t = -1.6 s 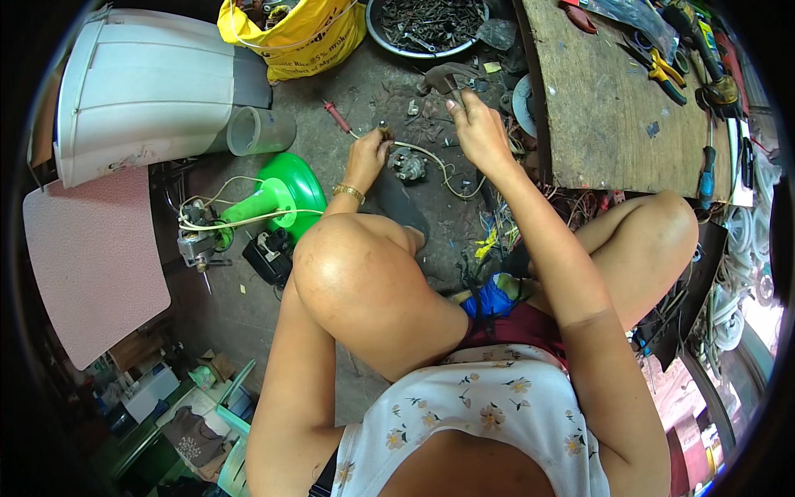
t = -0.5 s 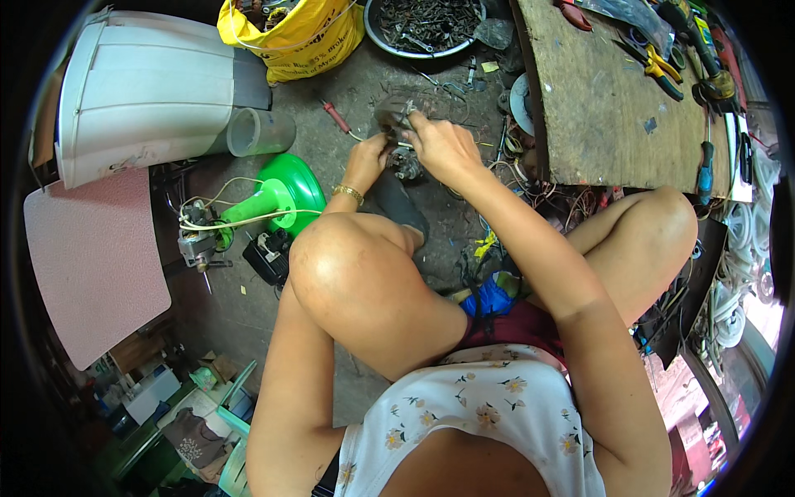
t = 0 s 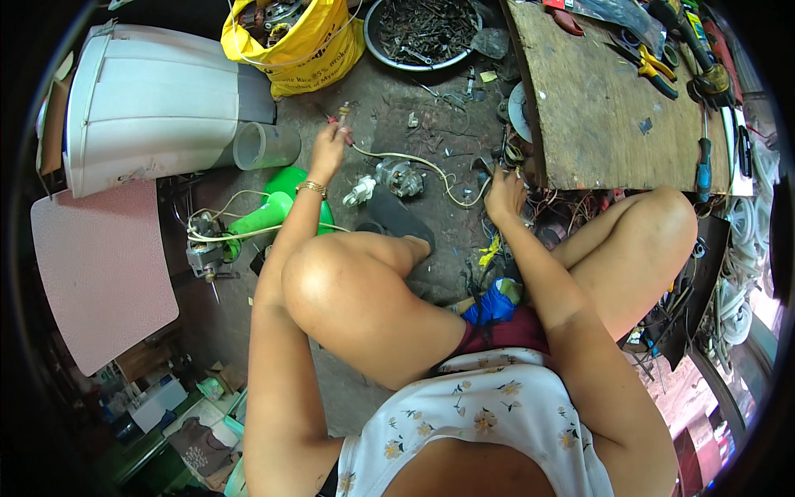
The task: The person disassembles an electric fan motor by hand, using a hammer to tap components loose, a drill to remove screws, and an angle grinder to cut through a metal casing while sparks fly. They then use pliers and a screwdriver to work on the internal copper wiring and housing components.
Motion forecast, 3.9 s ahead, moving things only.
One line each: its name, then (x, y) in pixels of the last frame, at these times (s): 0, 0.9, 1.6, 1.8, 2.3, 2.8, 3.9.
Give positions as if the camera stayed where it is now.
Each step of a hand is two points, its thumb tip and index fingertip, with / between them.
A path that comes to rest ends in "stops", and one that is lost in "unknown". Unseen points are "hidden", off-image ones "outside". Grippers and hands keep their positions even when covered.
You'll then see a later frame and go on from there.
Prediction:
thin metal punch rod: (343, 121) (462, 162) stops
fan motor with white plastic gearbox: (395, 179) (382, 198) (338, 153) (367, 162) (383, 174) stops
left hand: (345, 129)/(350, 131) (409, 201)/(385, 170) (319, 158)/(337, 143) (354, 163)/(374, 156) (381, 174)/(370, 171) (400, 189)/(373, 162) (387, 185)/(366, 168)
right hand: (488, 184)/(496, 163) (424, 205)/(431, 198) (368, 195)/(352, 160) (400, 196)/(376, 174) (410, 202)/(385, 179) (405, 152)/(390, 129) (492, 170)/(493, 161)

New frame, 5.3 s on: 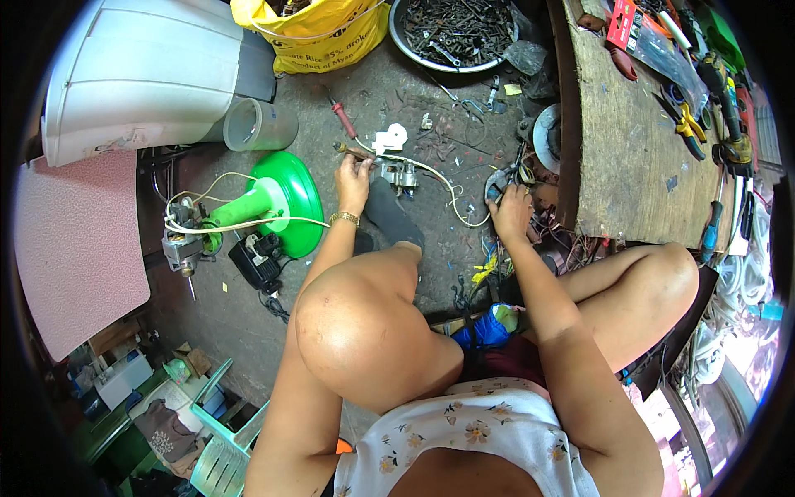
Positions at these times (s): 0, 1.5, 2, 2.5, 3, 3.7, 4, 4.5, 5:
claw hammer: (501, 188) (478, 134) (442, 121) (361, 102) (436, 58) (426, 87) (378, 84) (448, 52) (445, 90)
thin metal punch rod: (355, 153) (374, 151) (375, 151) (375, 152) (370, 143) (381, 150) (381, 147) (360, 138) (376, 145)
left hand: (367, 160)/(366, 155) (377, 157)/(378, 154) (376, 158)/(377, 154) (378, 161)/(379, 157) (376, 151)/(375, 150) (384, 157)/(381, 154) (382, 158)/(382, 155) (371, 146)/(371, 143) (383, 155)/(378, 151)
right hand: (494, 202)/(509, 188) (477, 153)/(483, 131) (447, 139)/(449, 123) (375, 116)/(387, 106) (434, 77)/(441, 75) (423, 105)/(433, 102) (384, 102)/(397, 98) (445, 72)/(450, 79) (442, 108)/(447, 111)

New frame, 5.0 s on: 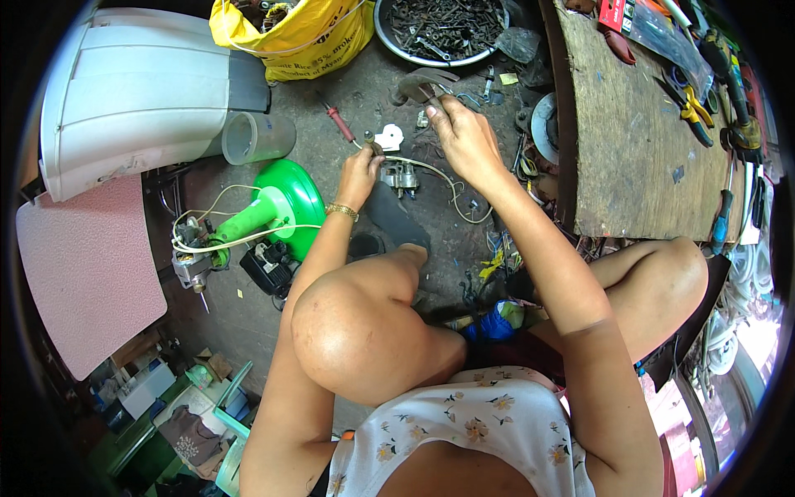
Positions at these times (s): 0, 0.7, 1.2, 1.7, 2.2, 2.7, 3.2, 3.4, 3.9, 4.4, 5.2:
claw hammer: (430, 94) (366, 105) (405, 56) (416, 77) (366, 67) (406, 42) (396, 80) (390, 85) (395, 82) (357, 23) (416, 66)
right hand: (431, 110)/(438, 112) (377, 111)/(392, 107) (406, 70)/(418, 73) (417, 91)/(427, 95) (371, 74)/(389, 74) (406, 54)/(423, 61) (399, 93)/(415, 95) (392, 97)/(406, 97) (398, 97)/(413, 98) (362, 32)/(381, 37) (417, 78)/(430, 84)

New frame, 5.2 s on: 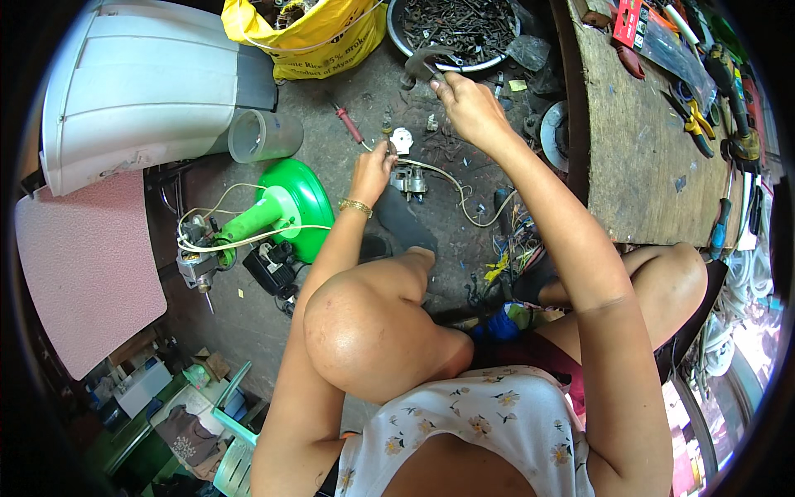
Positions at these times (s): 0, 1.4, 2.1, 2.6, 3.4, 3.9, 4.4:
claw hammer: (432, 71) (409, 48) (423, 74) (427, 46) (434, 71) (421, 81) (417, 61)
right hand: (434, 83)/(445, 89) (409, 62)/(421, 70) (424, 87)/(435, 92) (407, 58)/(418, 59) (432, 83)/(440, 88) (419, 94)/(436, 100) (400, 44)/(412, 47)

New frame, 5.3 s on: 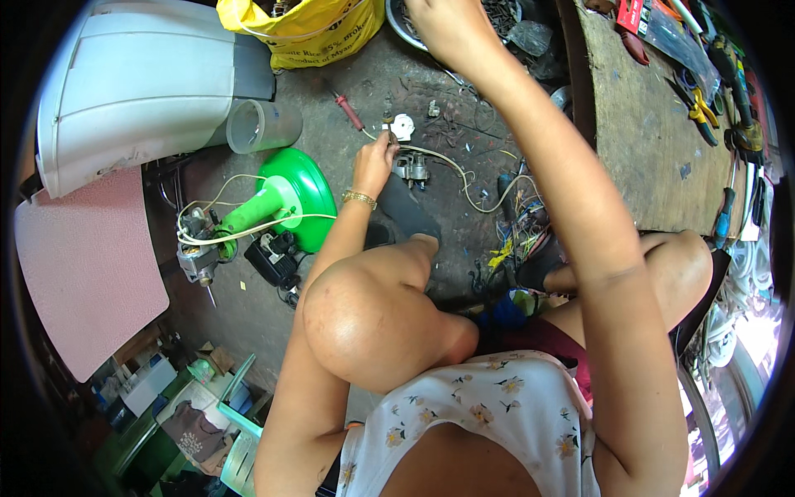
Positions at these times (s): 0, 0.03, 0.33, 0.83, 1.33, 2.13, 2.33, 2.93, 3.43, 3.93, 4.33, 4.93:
claw hammer: (407, 7) (407, 6) (427, 51) (431, 85) (406, 99) (409, 88) (404, 74) (387, 27) (457, 84) (432, 95) (395, 76) (402, 103)
thin metal punch rod: (389, 135) (391, 136) (373, 125) (385, 138) (403, 137) (394, 133) (390, 138) (389, 135) (373, 144) (394, 143) (387, 139) (388, 139)
right hand: (392, 45)/(402, 47) (397, 47)/(404, 48) (423, 71)/(434, 77) (431, 100)/(440, 101) (405, 98)/(418, 97) (406, 84)/(416, 83) (405, 20)/(412, 20) (399, 52)/(409, 52) (454, 96)/(461, 105) (431, 110)/(438, 108) (401, 86)/(414, 86) (398, 98)/(413, 98)

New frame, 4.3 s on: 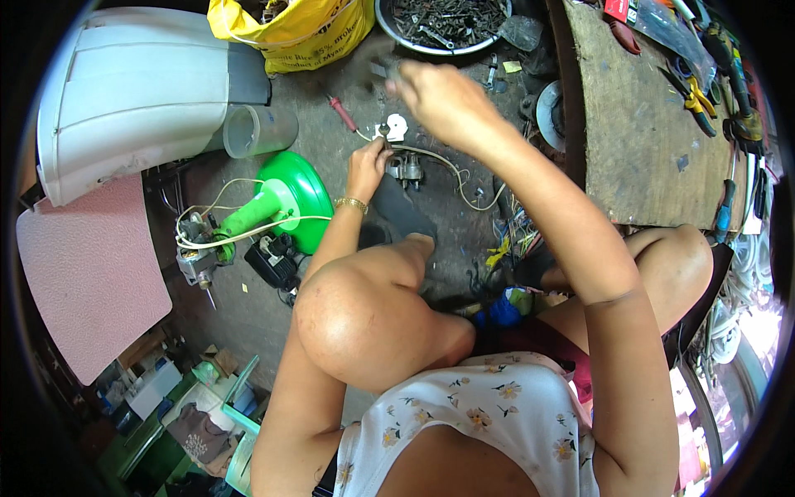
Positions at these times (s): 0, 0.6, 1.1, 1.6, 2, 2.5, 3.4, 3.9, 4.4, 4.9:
claw hammer: (388, 75) (396, 101) (379, 30) (368, 69) (391, 100) (383, 111) (388, 104) (471, 111) (475, 155) (475, 155)
thin metal punch rod: (384, 137) (385, 137) (379, 140) (373, 140) (380, 140) (382, 142) (385, 138) (312, 135) (452, 174) (452, 174)
black and yellow cordless drill: (734, 87) (734, 87) (734, 87) (734, 87) (734, 87) (734, 87) (734, 87) (734, 87) (734, 87) (722, 62)
left hand: (390, 150)/(385, 147) (390, 147)/(386, 145) (390, 150)/(385, 148) (389, 149)/(385, 147) (390, 148)/(386, 147) (391, 149)/(386, 149) (391, 149)/(388, 148) (339, 133)/(340, 130) (398, 153)/(397, 140) (282, 120)/(283, 99)
right hand: (393, 85)/(406, 84) (390, 96)/(407, 96) (380, 69)/(396, 68) (378, 90)/(389, 85) (386, 105)/(400, 100) (378, 104)/(389, 96) (382, 93)/(401, 88) (472, 125)/(478, 112) (538, 217)/(534, 186) unknown

